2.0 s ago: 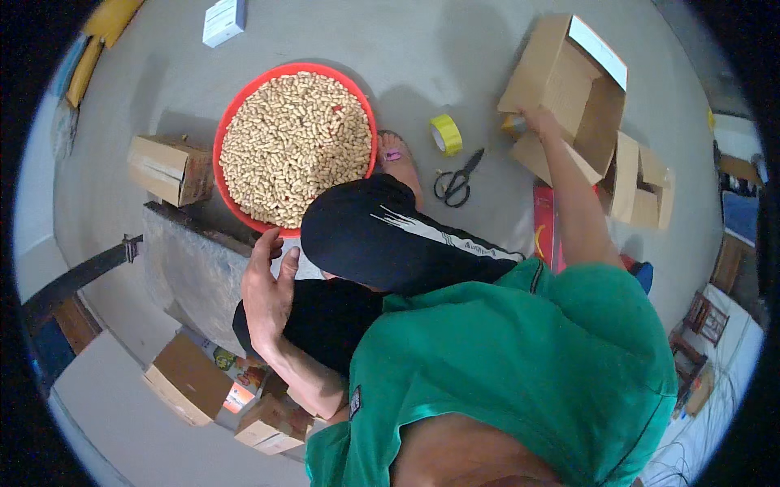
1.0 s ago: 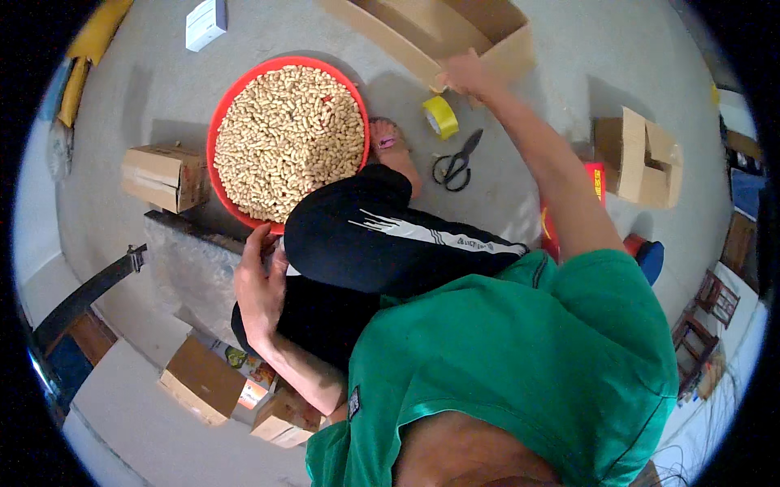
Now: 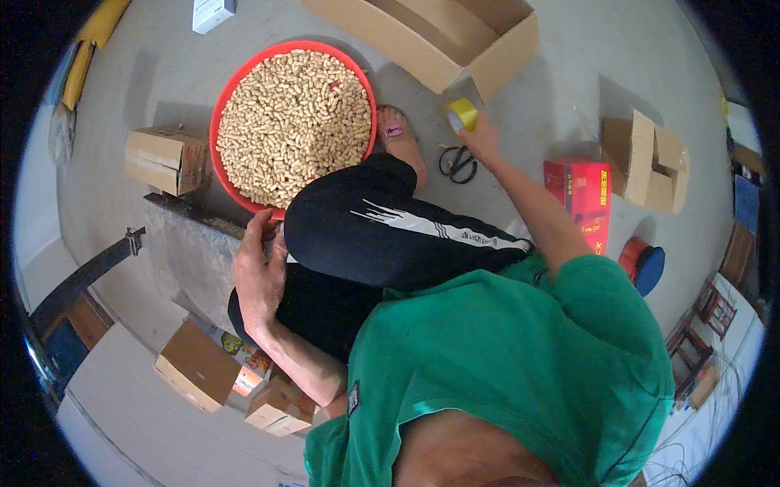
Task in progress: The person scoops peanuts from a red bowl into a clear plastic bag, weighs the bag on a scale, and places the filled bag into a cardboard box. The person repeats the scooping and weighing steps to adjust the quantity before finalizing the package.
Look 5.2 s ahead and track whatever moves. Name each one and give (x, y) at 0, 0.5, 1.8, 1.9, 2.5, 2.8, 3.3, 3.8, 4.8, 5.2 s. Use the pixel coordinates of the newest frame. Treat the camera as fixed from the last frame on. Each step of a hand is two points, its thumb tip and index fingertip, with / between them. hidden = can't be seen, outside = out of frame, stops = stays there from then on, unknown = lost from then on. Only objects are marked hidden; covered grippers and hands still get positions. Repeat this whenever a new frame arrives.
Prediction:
long open cardboard box: (435, 33) (435, 33) (424, 44) (422, 44) (417, 38) (417, 31) (420, 31) (384, 50) (343, 66) (343, 66)
yellow tape roll: (462, 116) (517, 161) hidden hidden hidden hidden hidden (505, 173) stops
left hand: (278, 235)/(267, 212) (284, 229)/(268, 207) (290, 232)/(270, 212) (290, 232)/(270, 213) (297, 245)/(275, 224) (298, 254)/(278, 230) (293, 272)/(279, 235) (302, 235)/(282, 198) (378, 344)/(377, 363) (353, 365)/(354, 363)
right hand: (459, 130)/(475, 117) (514, 177)/(532, 167) (447, 116)/(458, 109) (444, 113)/(456, 105) outside (295, 7)/outside (303, 25)/(299, 5) (271, 73)/(269, 40) (227, 302)/(217, 288) (224, 297)/(218, 285)

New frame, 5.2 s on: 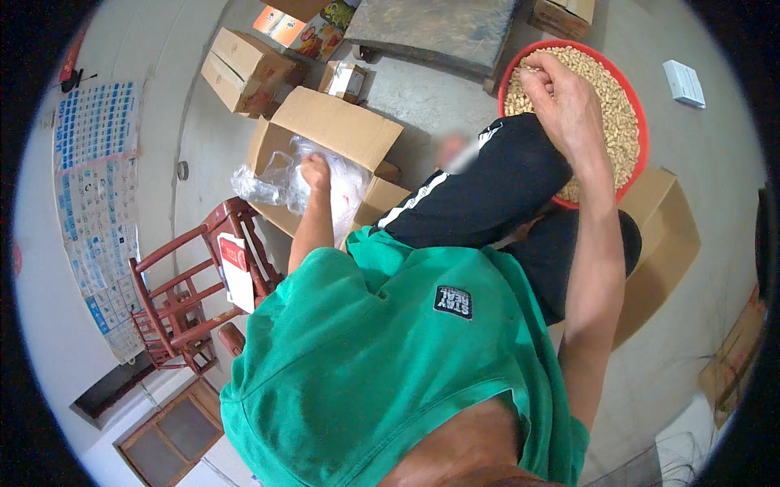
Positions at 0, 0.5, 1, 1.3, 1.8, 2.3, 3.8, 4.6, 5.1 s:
clear plastic bag: (312, 173) (357, 44) (583, 32) (627, 38) (668, 61) (641, 65) (639, 89) (625, 109) (628, 111)
left hand: (314, 154)/(313, 155) (313, 29)/(336, 18) outside outside outside (623, 23)/(615, 31) (633, 17)/(629, 19) (614, 51)/(613, 45) (612, 51)/(605, 54)
right hand: (529, 74)/(533, 66) (534, 68)/(541, 61) (599, 58)/(593, 46) (660, 63)/(645, 52) (699, 96)/(692, 83) (668, 75)/(660, 67) (673, 110)/(668, 105) (665, 101)/(659, 106) (670, 108)/(675, 102)

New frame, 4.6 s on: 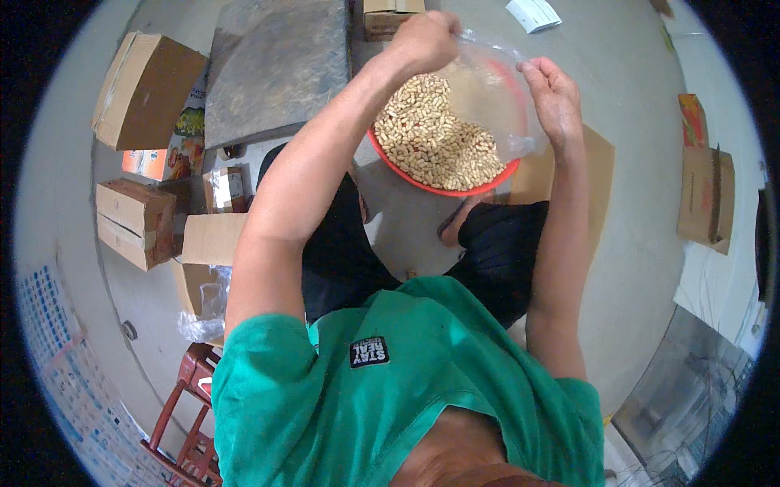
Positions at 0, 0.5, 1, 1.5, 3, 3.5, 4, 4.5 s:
clear plastic bag: (490, 95) (494, 97) (442, 89) (408, 88) (447, 89) (464, 120) (443, 117) (440, 119)
left hand: (458, 41)/(454, 33) (456, 45)/(450, 51) (434, 52)/(434, 67) (367, 56)/(373, 66) (427, 75)/(427, 89) (445, 110)/(439, 125) (400, 100)/(396, 103) (403, 108)/(395, 113)
right hand: (526, 65)/(521, 70) (535, 72)/(537, 61) (441, 112)/(445, 105) (461, 94)/(453, 96) (459, 125)/(451, 126) (449, 108)/(442, 106) (456, 99)/(447, 99) (467, 113)/(451, 110)

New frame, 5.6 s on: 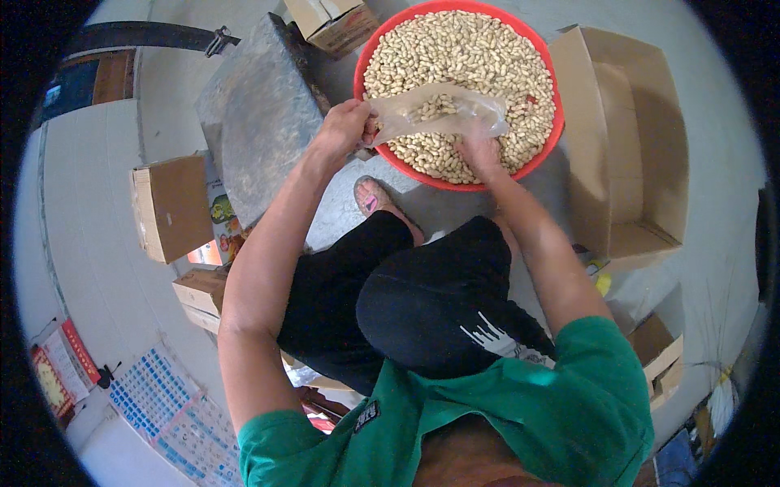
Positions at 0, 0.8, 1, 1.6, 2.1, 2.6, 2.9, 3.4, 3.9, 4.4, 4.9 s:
left hand: (369, 109)/(376, 118) (388, 106)/(387, 113) (388, 107)/(388, 116) (385, 107)/(385, 114) (385, 111)/(382, 114) (387, 110)/(384, 116) (385, 111)/(382, 120) (385, 112)/(381, 120) (384, 115)/(379, 121) (390, 114)/(385, 121) (391, 115)/(388, 123)
right hand: (457, 143)/(463, 125) (492, 131)/(486, 133) (478, 122)/(469, 127) (450, 91)/(447, 90) (463, 169)/(466, 158) (456, 165)/(472, 133) (452, 162)/(457, 135) (460, 144)/(469, 133) (471, 135)/(477, 131) (456, 122)/(455, 128) (436, 78)/(432, 86)

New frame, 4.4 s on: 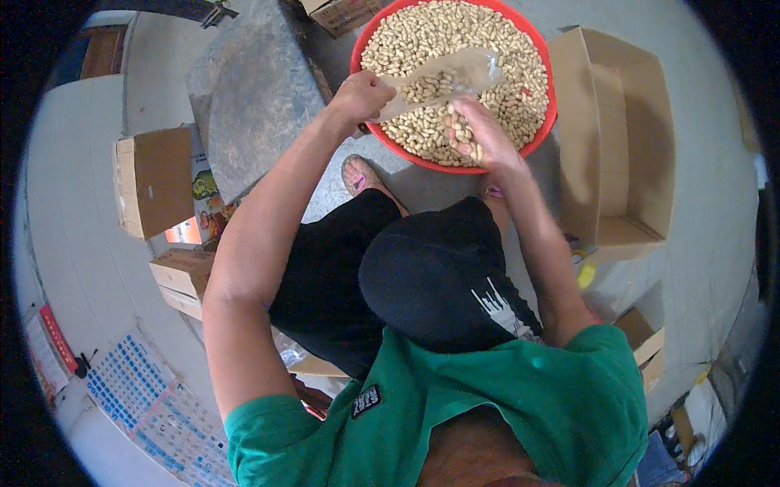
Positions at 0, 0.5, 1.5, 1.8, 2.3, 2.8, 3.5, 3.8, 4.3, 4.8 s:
right hand: (456, 103)/(453, 109) (436, 62)/(430, 70) (426, 153)/(419, 138) (453, 140)/(453, 128) (469, 119)/(474, 115) (473, 113)/(471, 121) (413, 74)/(410, 72) (442, 45)/(436, 49) (478, 114)/(480, 117) (446, 142)/(456, 119)

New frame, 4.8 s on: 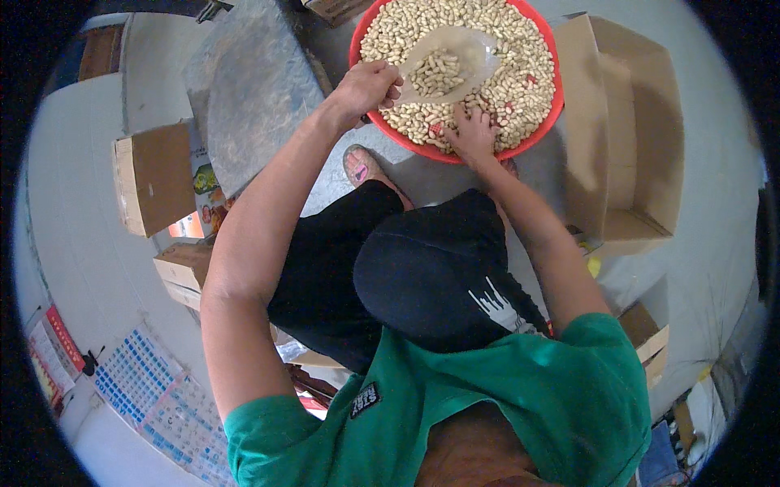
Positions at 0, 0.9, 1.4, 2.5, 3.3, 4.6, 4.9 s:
clear plastic bag: (444, 68) (443, 66) (453, 65) (426, 62) (227, 85) (207, 106) (202, 100)
left hand: (399, 74)/(399, 86) (400, 73)/(399, 85) (409, 77)/(408, 91) (380, 52)/(387, 60) (165, 103)/(168, 98) (163, 129)/(157, 123) (163, 128)/(156, 122)
right hand: (449, 130)/(460, 107) (468, 106)/(467, 107) (462, 45)/(446, 53) (461, 26)/(455, 30) (230, 20)/(229, 26) (189, 55)/(189, 54) (190, 54)/(189, 53)

